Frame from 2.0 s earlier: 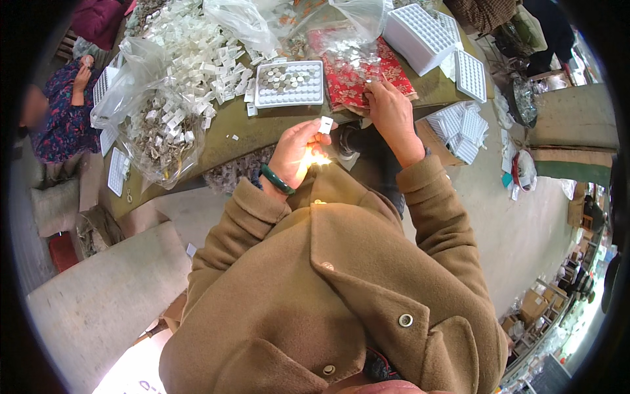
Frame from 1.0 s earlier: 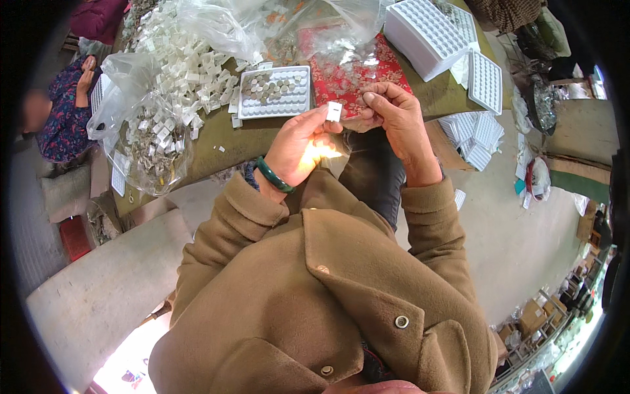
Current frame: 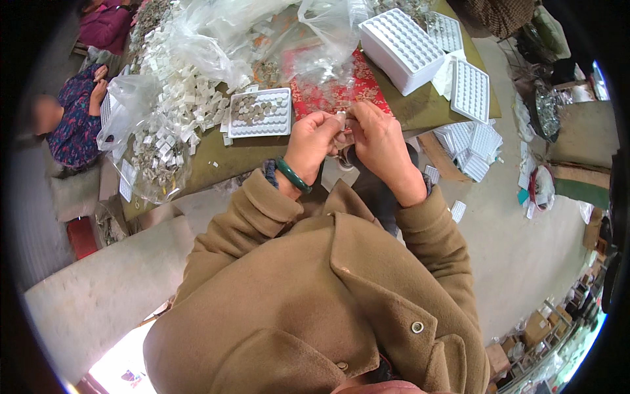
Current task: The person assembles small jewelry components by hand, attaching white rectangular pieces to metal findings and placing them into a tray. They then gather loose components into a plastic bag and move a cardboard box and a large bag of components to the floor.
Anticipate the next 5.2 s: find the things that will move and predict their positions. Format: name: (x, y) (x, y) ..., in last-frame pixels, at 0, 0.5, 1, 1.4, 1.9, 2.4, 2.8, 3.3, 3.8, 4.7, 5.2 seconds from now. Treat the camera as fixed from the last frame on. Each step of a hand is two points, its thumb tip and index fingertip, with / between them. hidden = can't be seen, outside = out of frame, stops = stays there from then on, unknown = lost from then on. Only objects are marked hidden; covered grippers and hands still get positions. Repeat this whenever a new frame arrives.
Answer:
white battery case with coiled LED wire: (341, 120) (324, 118) (281, 131) (251, 126) (236, 135) hidden hidden hidden hidden (213, 160) (213, 161)
coiled LED wire with green circuit board: hidden hidden hidden hidden (283, 62) (278, 71) (251, 96) (239, 109) (225, 123) (220, 143) (217, 142)
left hand: (338, 113)/(343, 122) (314, 110)/(321, 116) (275, 123)/(281, 130) (241, 122)/(256, 122) (233, 120)/(242, 120) (246, 108)/(263, 102) (236, 101)/(248, 96) (235, 116)/(240, 113) (213, 123)/(225, 120) (205, 140)/(214, 137) (206, 140)/(215, 138)
right hand: (355, 121)/(356, 114) (338, 116)/(336, 114) (295, 128)/(291, 124) (277, 88)/(282, 84) (288, 59)/(287, 57) (282, 65)/(283, 65) (256, 95)/(255, 91) (250, 107)/(251, 101) (236, 130)/(230, 127) (230, 150)/(224, 146) (221, 139)/(219, 127)

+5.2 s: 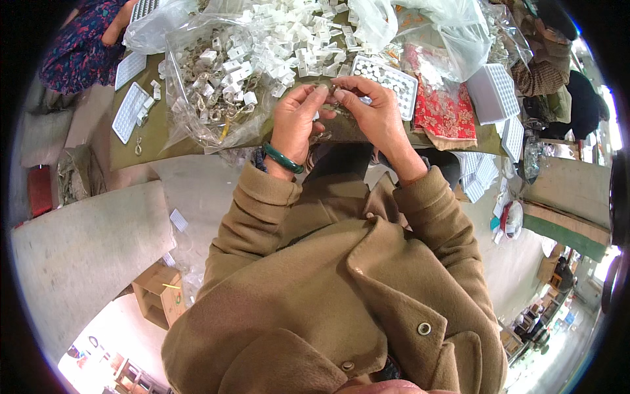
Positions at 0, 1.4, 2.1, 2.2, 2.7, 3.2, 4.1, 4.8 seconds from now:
coiled LED wire with green circuit board: (331, 95) (319, 97) (332, 108) (335, 110) (364, 116) (374, 131) (384, 127) (378, 130)
left hand: (321, 87)/(328, 89) (313, 85)/(315, 81) (324, 100)/(331, 97) (330, 102)/(336, 103) (353, 122)/(359, 128) (365, 139)/(364, 137) (303, 97)/(301, 90) (277, 76)/(272, 69)
right hand: (341, 94)/(338, 80) (327, 91)/(332, 75) (347, 94)/(342, 84) (354, 95)/(350, 87) (376, 116)/(374, 106) (386, 134)/(387, 129) (387, 131)/(388, 130) (380, 134)/(381, 133)

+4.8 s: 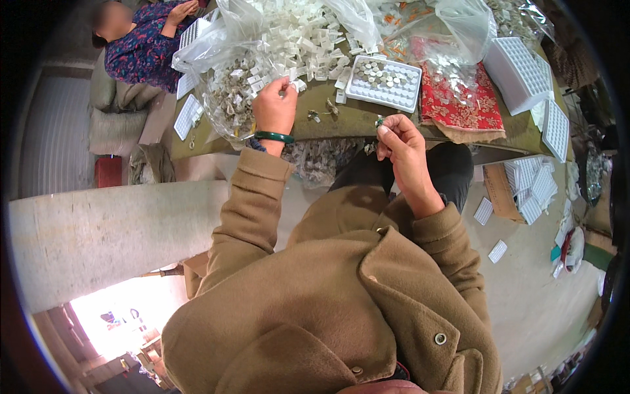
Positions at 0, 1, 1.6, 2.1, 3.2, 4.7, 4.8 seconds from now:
white hinged battery case: (283, 90) (370, 121) (379, 113) (385, 115) (371, 118) (365, 148) (367, 158)
coiled LED wire with green circuit board: (379, 123) (386, 124) (383, 125) (386, 126) (396, 150) (297, 12) hidden
left hand: (291, 85)/(288, 79) (364, 126)/(370, 114) (372, 123)/(376, 110) (375, 123)/(380, 111) (367, 119)/(371, 119) (359, 153)/(365, 160) (360, 161)/(366, 166)
right hand: (381, 128)/(382, 127) (390, 126)/(387, 128) (386, 129)/(385, 131) (387, 134)/(389, 137) (398, 121)/(386, 126) (295, 9)/(291, 6) (332, 42)/(331, 41)

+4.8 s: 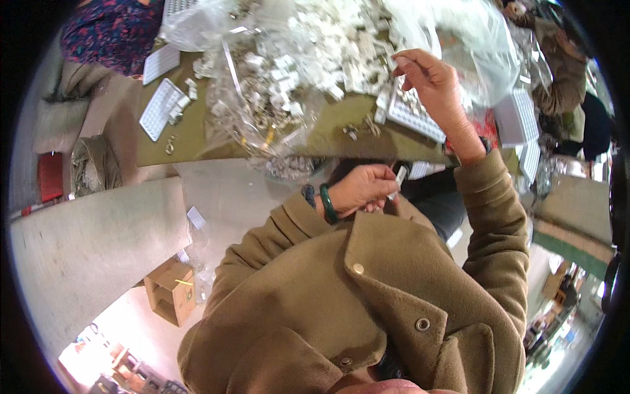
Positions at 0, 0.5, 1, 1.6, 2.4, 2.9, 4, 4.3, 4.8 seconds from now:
white hinged battery case: (399, 180) (378, 191) (341, 154) (357, 149) (410, 140) (404, 149) (420, 148) stops
coiled LED wire with green circuit board: (371, 125) (344, 125) (365, 155) (389, 153) (432, 144) (434, 149) (421, 173) stops
left hand: (395, 183)/(395, 187) (373, 190)/(382, 191) (358, 151)/(366, 151) (377, 157)/(377, 156) (425, 149)/(425, 149) (418, 161)/(417, 158) (413, 161)/(414, 142) stops
right hand: (397, 62)/(391, 58) (349, 128)/(352, 122) (371, 155)/(373, 145) (398, 157)/(392, 147) (435, 147)/(438, 143) (437, 151)/(439, 151) (429, 168)/(426, 167) stops

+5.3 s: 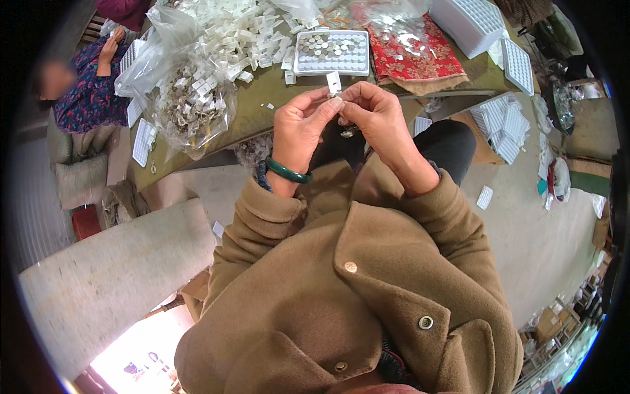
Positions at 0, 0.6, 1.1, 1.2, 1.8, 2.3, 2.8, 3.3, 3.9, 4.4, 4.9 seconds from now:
white battery case with coiled LED wire: hidden (312, 127) (321, 120) (324, 119) (316, 115) (310, 112) (311, 112) (313, 111) (312, 112) (310, 112) hidden
white hinged battery case: (335, 88) (322, 90) (333, 81) (334, 81) (342, 90) (321, 77) (321, 77) (322, 75) (329, 83) (318, 80) (321, 75)
coiled LED wire with green circuit board: (345, 118) (344, 109) (352, 108) (360, 101) (362, 105) (335, 101) (336, 101) (336, 103) (332, 108) (332, 105) (332, 101)
silver button cell battery: hidden hidden hidden hidden hidden hidden (340, 52) (342, 53) (331, 85) hidden hidden
silver button cell battery: hidden hidden hidden hidden hidden hidden hidden hidden hidden (330, 47) (330, 73)
left hand: (332, 101)/(334, 90) (314, 93)/(325, 84) (321, 85)/(337, 82) (323, 83)/(338, 81) (344, 97)/(352, 88) (315, 82)/(325, 80) (315, 83)/(324, 79) (317, 82)/(327, 79) (328, 92)/(332, 84) (313, 82)/(322, 82) (319, 84)/(327, 81)
right hand: (340, 105)/(339, 101) (350, 98)/(353, 92) (360, 98)/(364, 90) (376, 92)/(378, 82) (369, 48)/(369, 43) (350, 48)/(351, 47) (348, 56)/(343, 51) (344, 54)/(349, 49) (340, 85)/(338, 79) (338, 52)/(334, 47) (339, 75)/(335, 63)

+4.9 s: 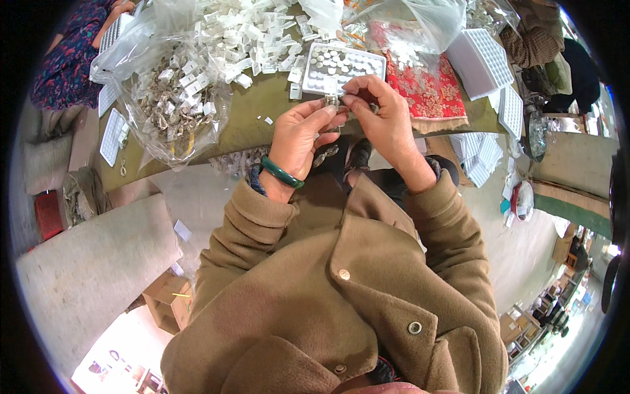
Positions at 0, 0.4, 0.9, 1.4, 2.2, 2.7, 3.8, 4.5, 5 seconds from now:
white battery case with coiled LED wire: hidden hidden hidden (331, 160) (347, 161) hidden hidden hidden hidden
white hinged battery case: (332, 96) (342, 106) (350, 108) (359, 121) (369, 136) (388, 142) (384, 140) (385, 122) (377, 128)
coiled LED wire with green circuit board: (339, 126) (344, 138) (351, 149) (359, 159) (367, 155) (382, 164) (363, 170) (366, 152) (360, 158)
silver button cell battery: (343, 97) (344, 114) hidden hidden hidden hidden hidden hidden hidden
left hand: (329, 106)/(336, 104) (341, 118)/(346, 112) (342, 123)/(348, 115) (342, 126)/(355, 127) (354, 126)/(365, 136) (384, 141)/(393, 146) (380, 137)/(390, 145) (377, 116)/(383, 126) (370, 120)/(374, 131)
right hand: (352, 100)/(350, 87) (358, 115)/(353, 109) (356, 109)/(356, 102) (363, 116)/(347, 117) (375, 145)/(374, 124) (414, 105)/(414, 98) (419, 101)/(420, 88) (403, 120)/(401, 118) (392, 126)/(391, 121)

